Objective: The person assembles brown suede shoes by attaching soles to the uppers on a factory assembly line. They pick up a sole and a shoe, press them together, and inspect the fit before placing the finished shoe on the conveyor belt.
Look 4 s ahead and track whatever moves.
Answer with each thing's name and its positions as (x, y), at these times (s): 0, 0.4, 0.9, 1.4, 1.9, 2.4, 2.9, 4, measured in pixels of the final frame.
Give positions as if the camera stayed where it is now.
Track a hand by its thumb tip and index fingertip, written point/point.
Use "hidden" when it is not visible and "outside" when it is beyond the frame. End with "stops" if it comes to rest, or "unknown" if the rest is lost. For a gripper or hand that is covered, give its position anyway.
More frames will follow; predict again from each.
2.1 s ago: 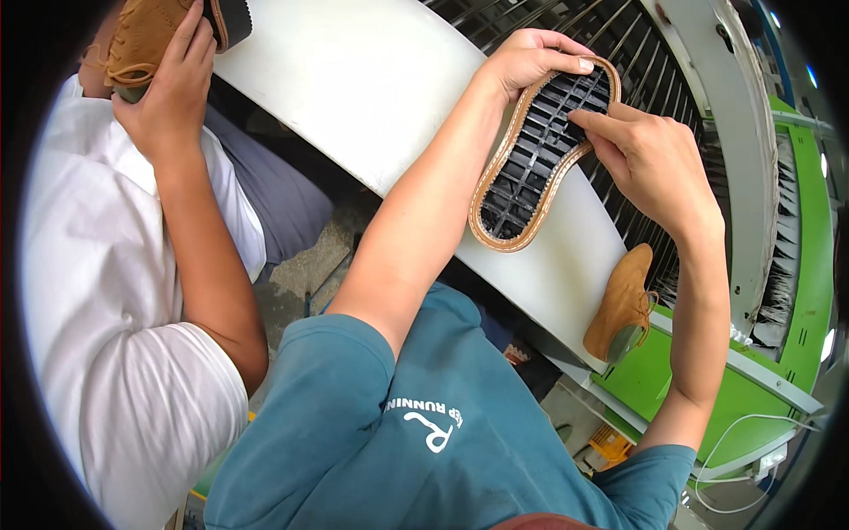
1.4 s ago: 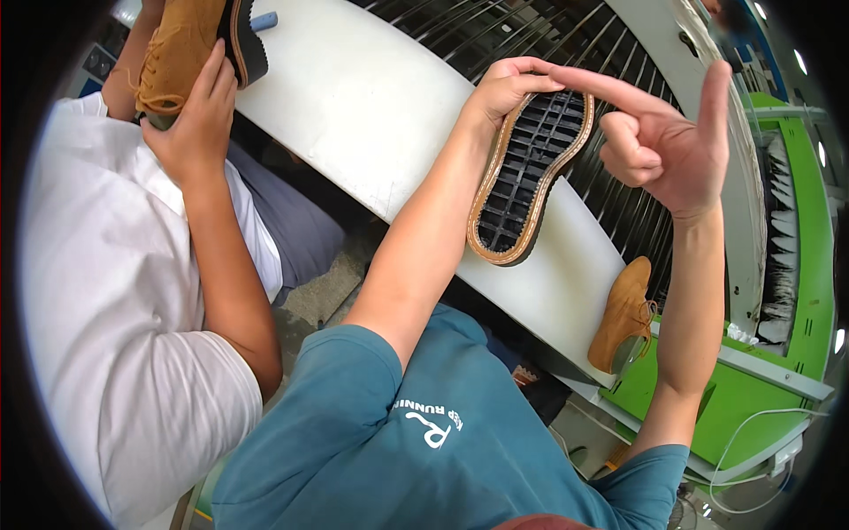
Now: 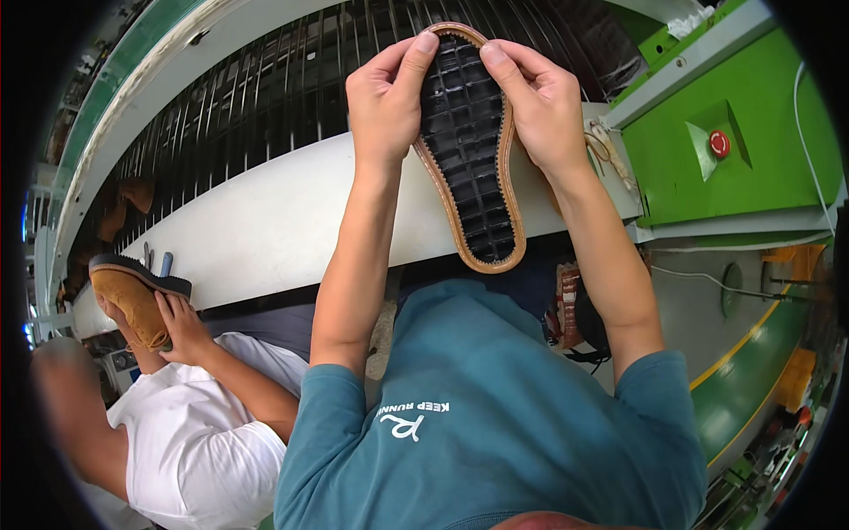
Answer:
black sole with tan welt: (470, 146) (468, 145) (459, 153) (486, 128) (486, 128) (486, 128) (430, 153) (466, 98)
brown suede shoe upper on green last: (548, 153) (548, 153) (553, 146) (582, 156) (547, 188) (548, 186) (531, 166) (491, 188)
left hand: (430, 38)/(437, 38) (422, 54)/(424, 59) (392, 78)/(397, 84) (419, 74)/(396, 58) (586, 179)/(576, 119) (585, 179)/(581, 120) (411, 91)/(402, 84) (512, 159)/(474, 60)
right hand: (484, 55)/(479, 47) (583, 107)/(604, 84) (559, 174)/(560, 145) (556, 236)/(594, 191) (493, 238)/(539, 183) (497, 237)/(539, 184) (502, 230)/(544, 180) (476, 288)/(512, 206)

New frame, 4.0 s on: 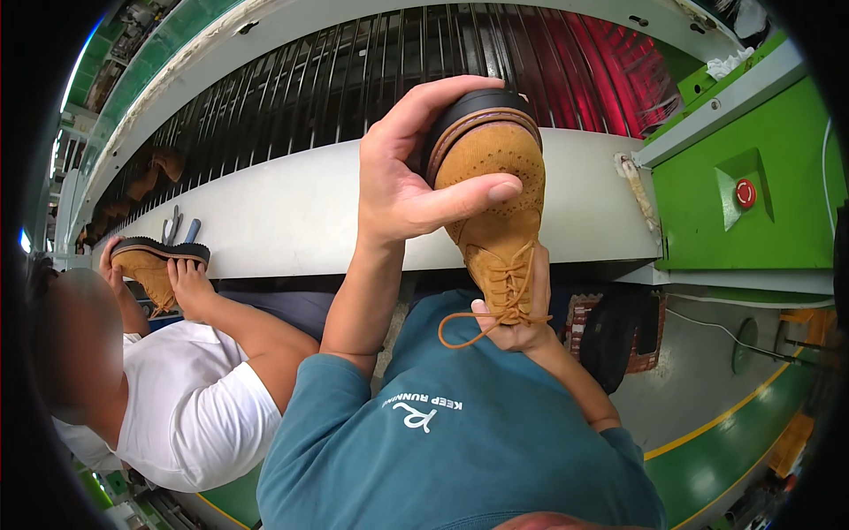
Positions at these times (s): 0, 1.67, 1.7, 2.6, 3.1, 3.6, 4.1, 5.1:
black sole with tan welt: (472, 122) (472, 120) (472, 120) (477, 122) (479, 124) (487, 124) (483, 126) (544, 147)
brown suede shoe upper on green last: (496, 212) (491, 210) (491, 210) (494, 211) (496, 217) (499, 221) (492, 223) (594, 189)
left hand: (515, 186)/(490, 83) (506, 176)/(477, 85) (506, 176)/(477, 85) (511, 180)/(483, 91) (520, 188)/(495, 99) (520, 194)/(495, 93) (490, 185)/(472, 105) (551, 211)/(539, 123)
right hand: (477, 306)/(523, 232) (477, 307)/(523, 230) (477, 307)/(523, 230) (480, 308)/(523, 232) (481, 308)/(521, 232) (483, 317)/(526, 236) (485, 314)/(525, 236) (565, 282)/(592, 231)

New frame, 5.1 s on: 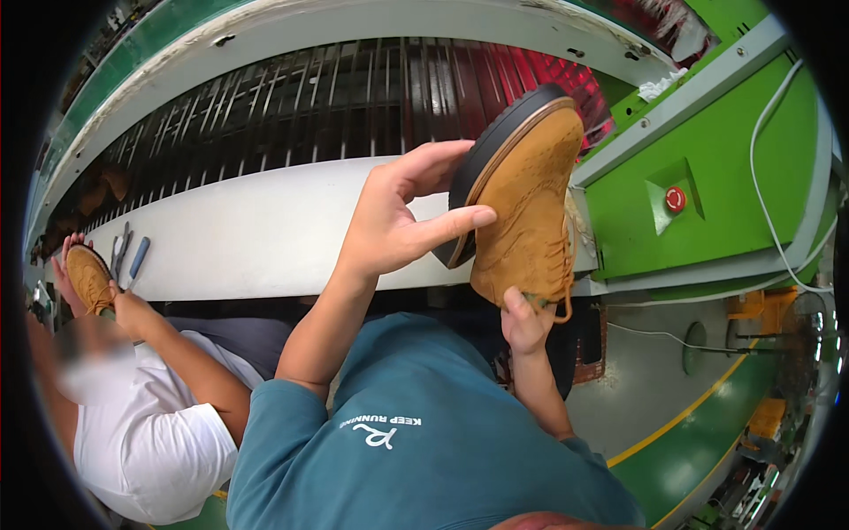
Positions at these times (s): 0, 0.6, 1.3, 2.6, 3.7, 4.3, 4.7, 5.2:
black sole with tan welt: (483, 164) (490, 174) (465, 173) (464, 224) (509, 174) (520, 180) (537, 194) (545, 202)
brown suede shoe upper on green last: (528, 205) (535, 207) (517, 188) (467, 269) (437, 181) (463, 191) (472, 202) (488, 214)
left hand: (489, 223)/(478, 146) (485, 202)/(478, 157) (452, 197)/(451, 180) (431, 288)/(438, 218) (450, 201)/(432, 131) (472, 220)/(444, 159) (468, 245)/(453, 168) (471, 262)/(466, 173)
right hand: (504, 294)/(528, 247) (533, 279)/(540, 229) (511, 277)/(517, 250) (526, 288)/(482, 252) (588, 126)/(505, 87) (571, 137)/(488, 93) (620, 137)/(522, 92) (581, 168)/(531, 143)

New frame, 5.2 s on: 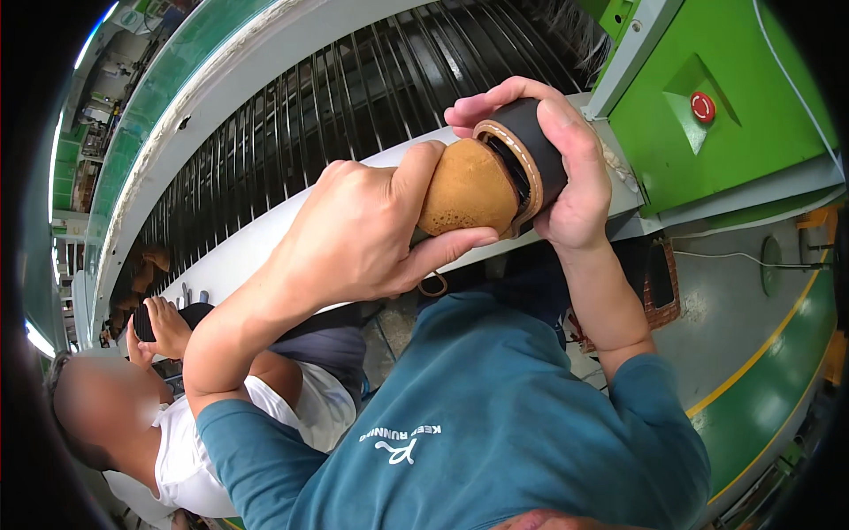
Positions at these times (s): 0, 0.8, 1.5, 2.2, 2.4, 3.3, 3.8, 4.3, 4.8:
black sole with tan welt: (529, 156) (525, 148) (539, 135) (540, 275) (539, 262) (535, 235) (550, 236) (568, 270) (587, 198)
brown suede shoe upper on green last: (467, 189) (471, 176) (496, 180) (507, 312) (508, 303) (495, 257) (504, 246) (531, 277) (533, 218)
left hand: (469, 244)/(434, 153) (476, 231)/(435, 152) (505, 237)/(449, 165) (541, 342)/(503, 281) (536, 339)/(502, 272) (512, 348)/(495, 281) (511, 318)/(495, 260) (522, 332)/(510, 294) (528, 188)/(515, 179)
right hand: (556, 103)/(488, 95) (550, 96)/(477, 80) (522, 118)/(488, 87) (602, 346)/(521, 233) (578, 331)/(518, 230) (527, 322)/(525, 300) (525, 281)/(525, 272) (549, 317)/(547, 308) (577, 190)/(576, 163)

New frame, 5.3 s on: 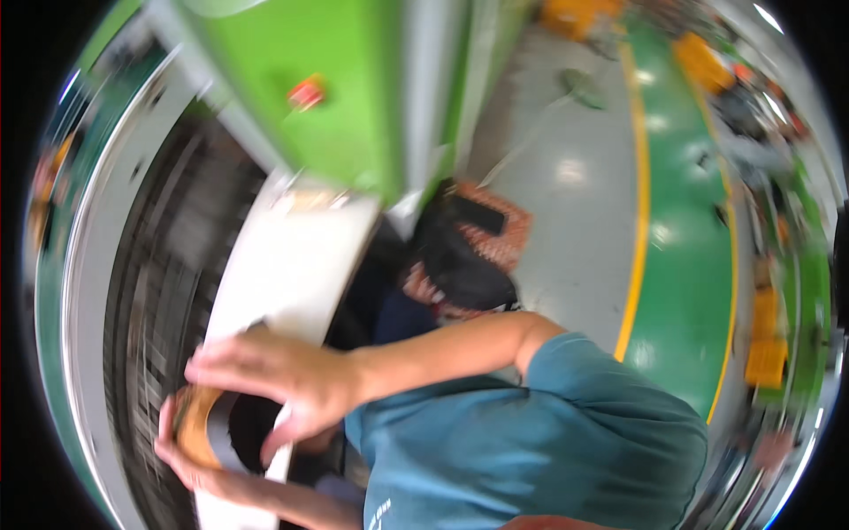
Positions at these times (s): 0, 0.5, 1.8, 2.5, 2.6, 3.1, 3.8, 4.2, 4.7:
black sole with tan welt: (245, 413) (276, 433) (286, 442) (275, 421) (277, 417) (273, 416) (277, 396) (284, 403) (284, 405)
brown suede shoe upper on green last: (202, 424) (245, 431) (248, 437) (242, 413) (245, 410) (249, 410) (252, 387) (260, 392) (261, 393)
left hand: (155, 441)/(166, 400) (313, 473)/(211, 445) (302, 450)/(235, 447) (280, 438)/(225, 435) (292, 438)/(218, 427) (282, 411)/(209, 390) (284, 381)/(228, 353) (285, 370)/(234, 353) (276, 373)/(242, 356)
right hand: (276, 459)/(197, 368) (303, 439)/(245, 431) (303, 437)/(267, 449) (287, 383)/(262, 376) (287, 387)/(260, 385) (283, 394)/(255, 397) (295, 382)/(245, 351) (295, 390)/(250, 350) (293, 383)/(256, 348)

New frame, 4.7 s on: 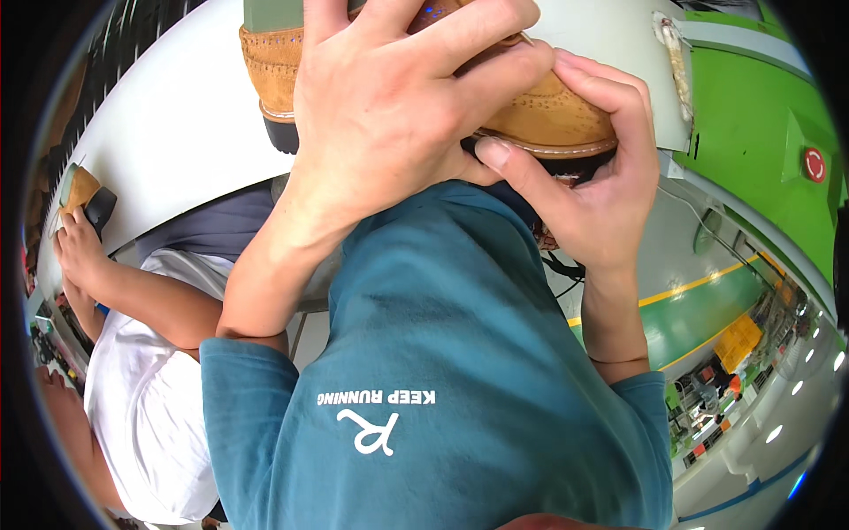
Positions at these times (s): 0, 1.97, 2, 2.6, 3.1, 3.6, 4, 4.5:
black sole with tan welt: (451, 142) outside outside (393, 74) (410, 82) (423, 84) (430, 84) (434, 94)
brown suede shoe upper on green last: (438, 82) outside outside (420, 6) (422, 9) (444, 20) (451, 23) (458, 26)
right hand: (501, 139)/(559, 63) (617, 116)/(526, 12) (619, 91)/outside outside outside (466, 112)/outside (463, 89)/outside (487, 136)/outside

